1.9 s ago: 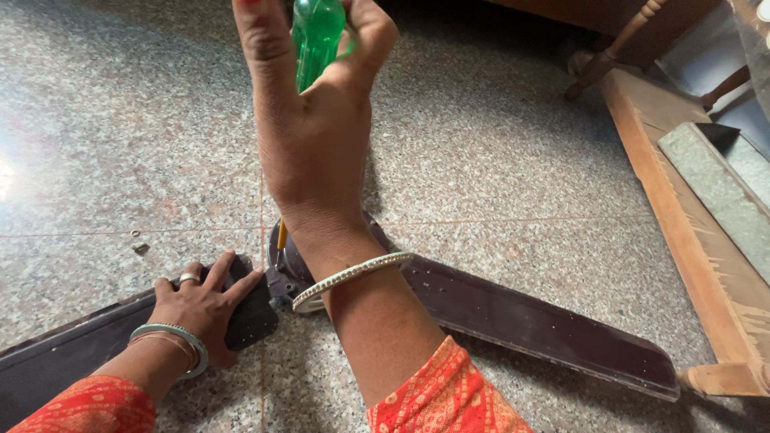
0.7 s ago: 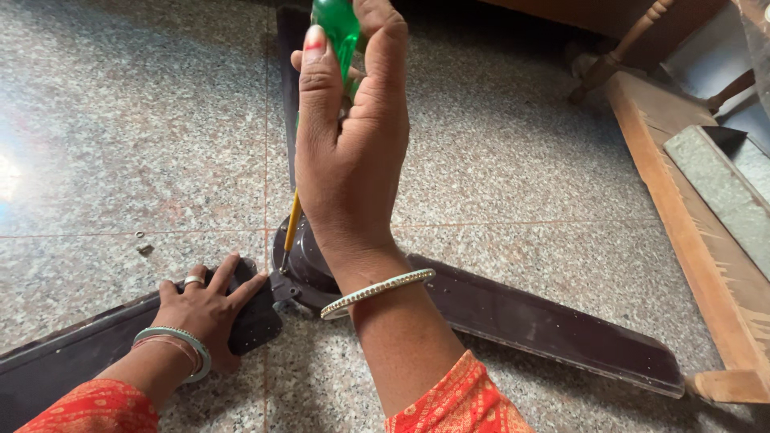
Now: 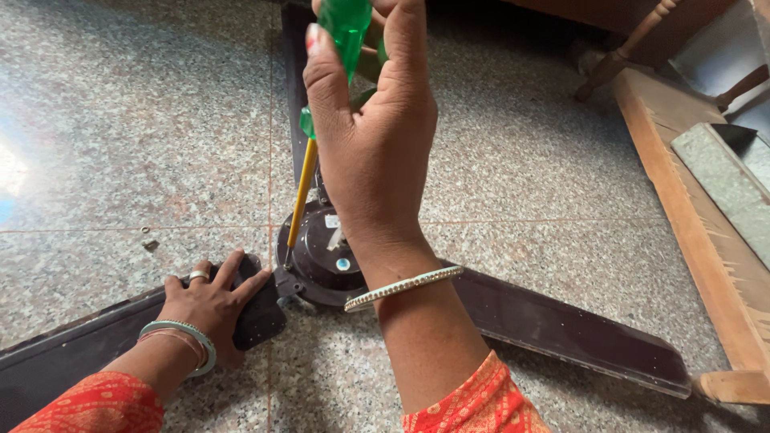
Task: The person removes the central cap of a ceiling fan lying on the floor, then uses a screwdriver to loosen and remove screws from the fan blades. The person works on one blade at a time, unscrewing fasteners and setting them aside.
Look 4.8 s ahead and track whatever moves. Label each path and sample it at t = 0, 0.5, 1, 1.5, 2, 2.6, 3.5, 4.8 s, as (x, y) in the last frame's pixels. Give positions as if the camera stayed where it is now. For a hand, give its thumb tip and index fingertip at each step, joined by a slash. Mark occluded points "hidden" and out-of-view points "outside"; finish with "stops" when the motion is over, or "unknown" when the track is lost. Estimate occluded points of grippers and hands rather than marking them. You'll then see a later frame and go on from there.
green-handled screwdriver with yellow shaft: (313, 120) (309, 122) (306, 128) (328, 94) (307, 78) (300, 99) (317, 93) (299, 124)
right hand: (307, 47)/(341, 17) (278, 40)/outside (253, 66)/outside (273, 59)/outside (266, 61)/outside (247, 65)/outside (285, 66)/outside (267, 69)/outside

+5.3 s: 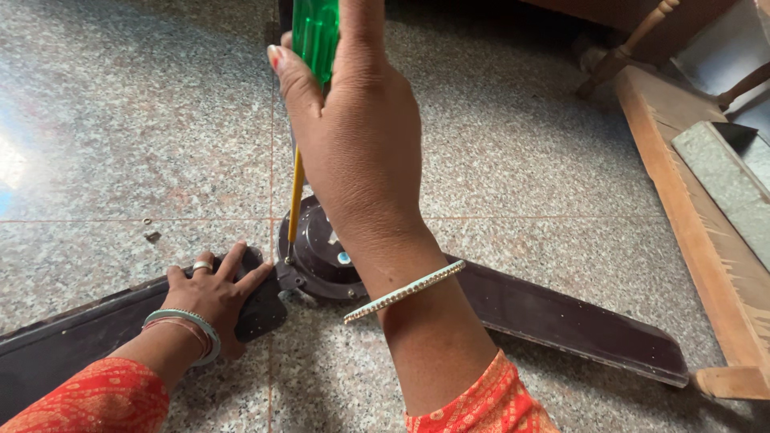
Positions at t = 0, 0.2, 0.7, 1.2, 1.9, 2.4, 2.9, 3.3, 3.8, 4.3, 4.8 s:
green-handled screwdriver with yellow shaft: (318, 72) (314, 61) (315, 60) (322, 75) (328, 71) (321, 119) (334, 121) (342, 127) (360, 129) (371, 126) (374, 125)
dark brown ceiling fan: (327, 248) (327, 248) (327, 248) (327, 248) (327, 248) (327, 248) (327, 248) (327, 248) (327, 248) (327, 248) (343, 243)
small metal screw: (288, 261) (290, 261) (291, 259) (290, 258) (288, 257) (282, 261) (281, 260) (282, 261) (283, 263) (280, 259) (273, 254)
right hand: (278, 59)/outside (290, 54)/outside (288, 54)/outside (277, 61)/(328, 18) (284, 57)/(336, 11) (302, 58)/(356, 15) (321, 67)/(362, 41) (334, 77)/(376, 54) (354, 74)/(392, 54) (375, 69)/(406, 53) (381, 73)/(411, 54)

